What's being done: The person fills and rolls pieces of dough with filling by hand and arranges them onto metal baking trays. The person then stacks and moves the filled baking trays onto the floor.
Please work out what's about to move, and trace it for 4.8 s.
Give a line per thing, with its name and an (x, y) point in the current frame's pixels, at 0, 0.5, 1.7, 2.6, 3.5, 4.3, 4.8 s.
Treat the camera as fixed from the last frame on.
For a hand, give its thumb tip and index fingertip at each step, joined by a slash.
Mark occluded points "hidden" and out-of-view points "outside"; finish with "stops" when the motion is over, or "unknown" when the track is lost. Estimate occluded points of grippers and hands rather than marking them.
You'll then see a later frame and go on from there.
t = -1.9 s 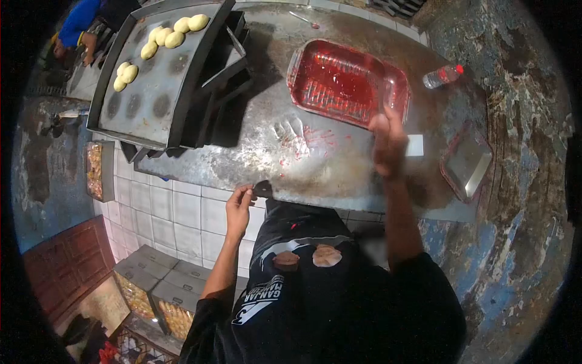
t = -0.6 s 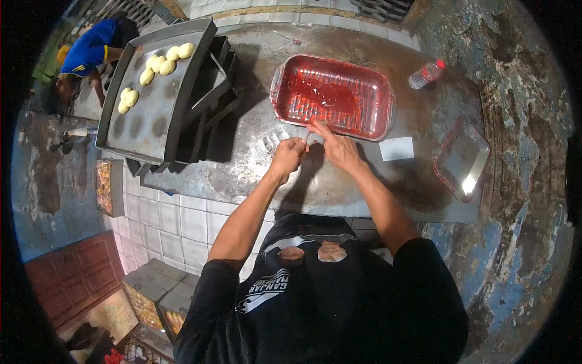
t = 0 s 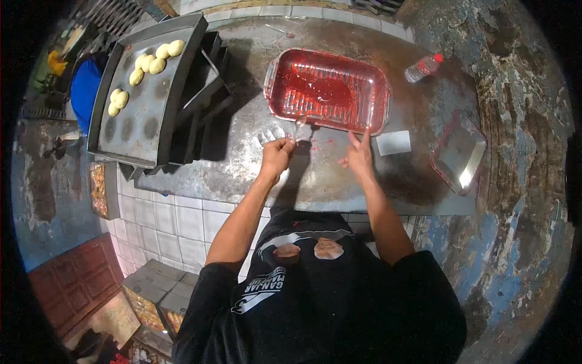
metal spoon: (297, 128) (304, 139) (232, 160) (231, 169) stops
red-stained metal lid: (457, 153) (457, 153) (457, 153) (457, 153) (475, 164) (372, 96) (323, 89)
left hand: (294, 141)/(297, 148) (300, 145)/(298, 148) (230, 169)/(228, 164) (345, 179)/(349, 167) (492, 155)/(493, 158) (322, 159)/(328, 161) (249, 142)/(254, 143)
right hand: (350, 150)/(367, 130) (321, 150)/(309, 124) (362, 117)/(372, 111) (454, 207)/(448, 200) (485, 185)/(485, 181) (389, 90)/(388, 91) (323, 81)/(327, 82)

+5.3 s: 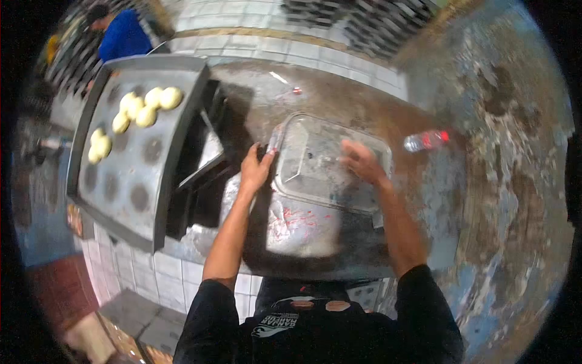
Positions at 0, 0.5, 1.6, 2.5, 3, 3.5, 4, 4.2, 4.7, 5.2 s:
metal pan of red filling: (275, 155) (329, 177) (278, 318) (242, 260) hidden hidden hidden hidden hidden hidden
red-stained metal lid: (331, 164) (345, 182) (282, 319) (247, 263) hidden hidden hidden hidden hidden hidden
metal pan of yellow filling: hidden hidden hidden hidden hidden hidden (282, 288) (291, 326) (336, 308) (315, 176)
yellow-stained metal lid: hidden hidden hidden hidden hidden hidden (291, 303) (297, 337) (337, 335) (315, 177)
left hand: (271, 152)/(257, 143) (275, 159)/(275, 161) (280, 286)/(274, 281) (204, 282)/(202, 269) (195, 283)/(190, 269) (230, 263)/(232, 259) (267, 296)/(269, 294) (276, 336)/(278, 334) (318, 345)/(319, 331) (326, 218)/(324, 210)
right hand: (346, 157)/(348, 149) (415, 187)/(402, 191) (289, 342)/(293, 333) (250, 272)/(252, 265) (263, 235)/(268, 231) (288, 251)/(289, 247) (283, 326)/(286, 323) (289, 358)/(292, 355) (344, 351)/(353, 346) (378, 200)/(376, 200)

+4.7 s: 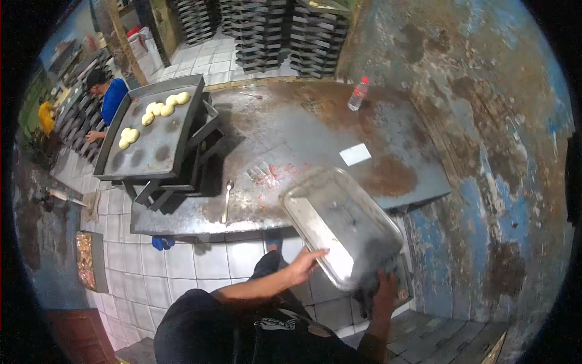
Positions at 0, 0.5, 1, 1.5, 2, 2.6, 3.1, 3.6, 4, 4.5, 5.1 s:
metal pan of yellow filling: (341, 231) (285, 139) stops
yellow-stained metal lid: (341, 227) (285, 136) (286, 127) (330, 78) (406, 154) (408, 148) stops
pale dough ball: (183, 97) (183, 97) (183, 97) (183, 97) (183, 97) (183, 97) (183, 97) (176, 90) (211, 157) (271, 207) (209, 223)
left hand: (330, 250)/(328, 245) (297, 150)/(296, 151) (289, 163)/(289, 164) (280, 179)/(278, 179) (310, 170)/(306, 172) (301, 186)/(298, 188) (209, 200)/(199, 189) (135, 178)/(133, 171) (197, 147)/(208, 151) (258, 207)/(259, 209) (221, 221)/(212, 209)
right hand: (374, 280)/(381, 271) (333, 132)/(333, 134) (289, 120)/(288, 111) (340, 63)/(335, 67) (410, 148)/(405, 149) (406, 165)/(402, 161) (213, 98)/(214, 105) (171, 89)/(172, 74) (204, 161)/(203, 149) (273, 199)/(271, 192) (229, 209)/(226, 206)

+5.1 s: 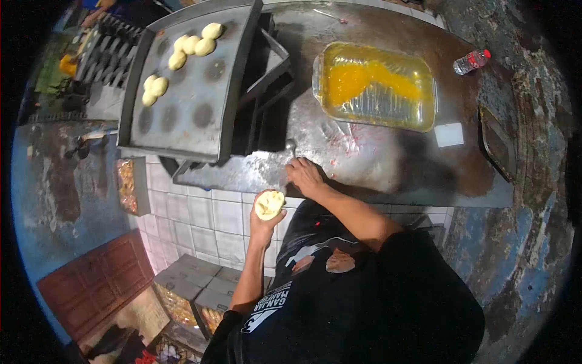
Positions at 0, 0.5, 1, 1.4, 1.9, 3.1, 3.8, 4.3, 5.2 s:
metal spoon: (293, 153) (316, 129) (338, 106) (340, 115) (359, 161) stops
pale dough ball: (269, 205) (282, 141) (306, 110) (317, 97) (343, 139) (317, 258) (171, 141) (193, 122) (194, 115)
pale dough ball: (205, 46) (205, 46) (205, 46) (205, 46) (205, 46) (205, 46) (205, 46) (205, 46) (319, 193)
left hand: (286, 212)/(274, 192) (300, 148)/(288, 123) (316, 114)/(308, 99) (327, 100)/(315, 84) (351, 156)/(348, 130) (338, 272)/(334, 243) (134, 182)/(138, 153) (127, 171)/(127, 152) (293, 214)/(305, 220)
right hand: (294, 176)/(290, 171) (318, 156)/(318, 150) (343, 113)/(346, 117) (344, 111)/(344, 112) (369, 145)/(371, 137) (330, 259)/(321, 241) (156, 144)/(165, 134) (181, 124)/(182, 102) (310, 233)/(311, 219)

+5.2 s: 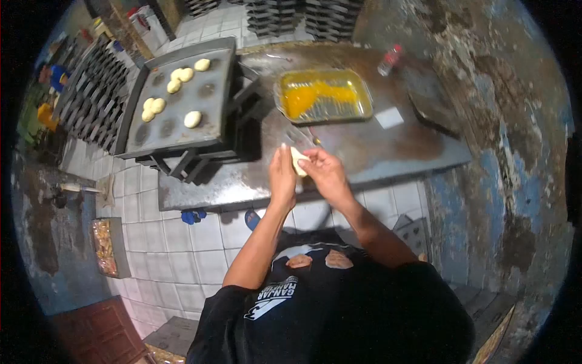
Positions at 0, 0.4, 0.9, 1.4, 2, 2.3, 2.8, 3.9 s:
metal spoon: (317, 143) (317, 143) (311, 138) (298, 119) (325, 145) (320, 143) stops
pale dough ball: (298, 161) (315, 194) (284, 149) (273, 127) (292, 131) (321, 151) (326, 167) (278, 183)
left hand: (284, 143)/(294, 154) (321, 196)/(320, 189) (300, 142)/(291, 126) (282, 111)/(276, 104) (296, 124)/(293, 114) (338, 155)/(331, 134) (356, 172)/(347, 161) (278, 171)/(292, 165)
right hand: (300, 162)/(298, 155) (329, 191)/(326, 186) (320, 140)/(321, 138) (302, 105)/(304, 108) (333, 140)/(332, 135) (340, 132)/(342, 125) (362, 167)/(367, 144) (299, 179)/(306, 152)

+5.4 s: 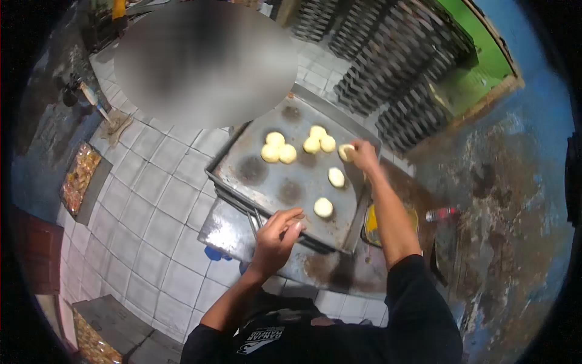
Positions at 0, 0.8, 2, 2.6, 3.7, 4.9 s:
pale dough ball: (346, 152) (386, 310) (382, 260) (400, 302) (411, 265) (375, 281)
left hand: (296, 226)/(297, 211) (378, 300)/(371, 291) (384, 265)/(382, 259) (405, 293)/(403, 295) (386, 270)/(387, 266) (380, 294)/(381, 273)
right hand: (348, 150)/(352, 145) (392, 311)/(392, 305) (388, 261)/(387, 260) (407, 303)/(409, 298) (417, 265)/(421, 259) (383, 273)/(385, 271)

